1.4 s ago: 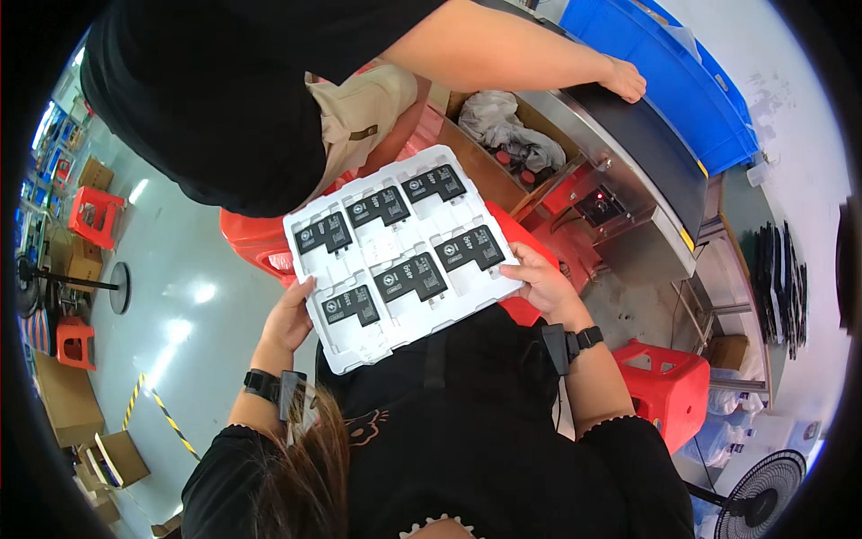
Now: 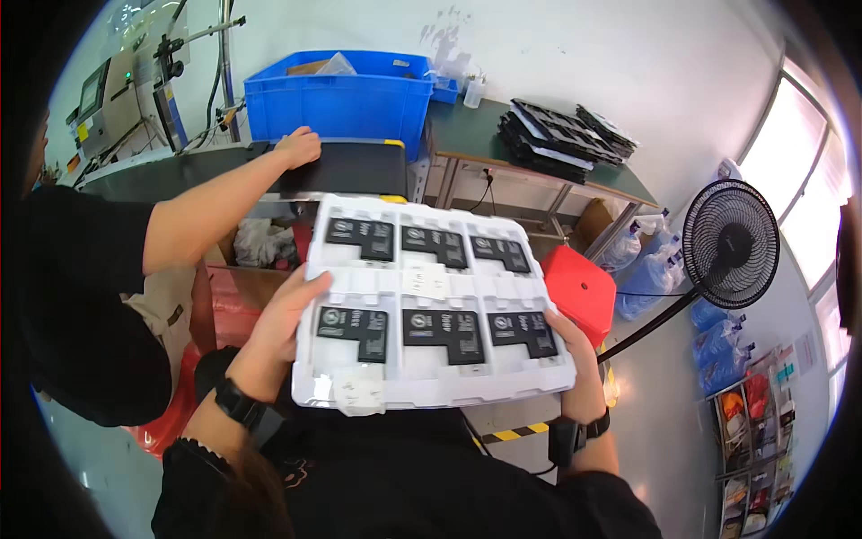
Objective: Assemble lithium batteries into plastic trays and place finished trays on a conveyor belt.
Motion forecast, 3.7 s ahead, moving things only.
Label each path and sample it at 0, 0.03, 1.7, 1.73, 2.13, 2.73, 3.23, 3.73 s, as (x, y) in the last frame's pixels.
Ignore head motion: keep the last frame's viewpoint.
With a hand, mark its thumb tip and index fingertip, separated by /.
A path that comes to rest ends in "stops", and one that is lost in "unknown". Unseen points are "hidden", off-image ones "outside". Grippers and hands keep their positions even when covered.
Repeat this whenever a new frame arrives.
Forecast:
white plastic tray of black batteries: (428, 296) (443, 293) (558, 130) (561, 128) (480, 84) stops
left hand: (327, 278)/(343, 262) (346, 267)/(362, 254) (287, 327)/(308, 339) (292, 331)/(314, 345) (271, 348)/(266, 347) (226, 360)/(215, 368) (226, 363)/(218, 370) (232, 360)/(223, 368)
right hand: (552, 313)/(527, 296) (565, 311)/(540, 291) (593, 154)/(592, 168) (594, 151)/(593, 167) (476, 57)/(468, 72) (141, 165)/(155, 169) (158, 135)/(170, 160) (99, 178)/(108, 185)

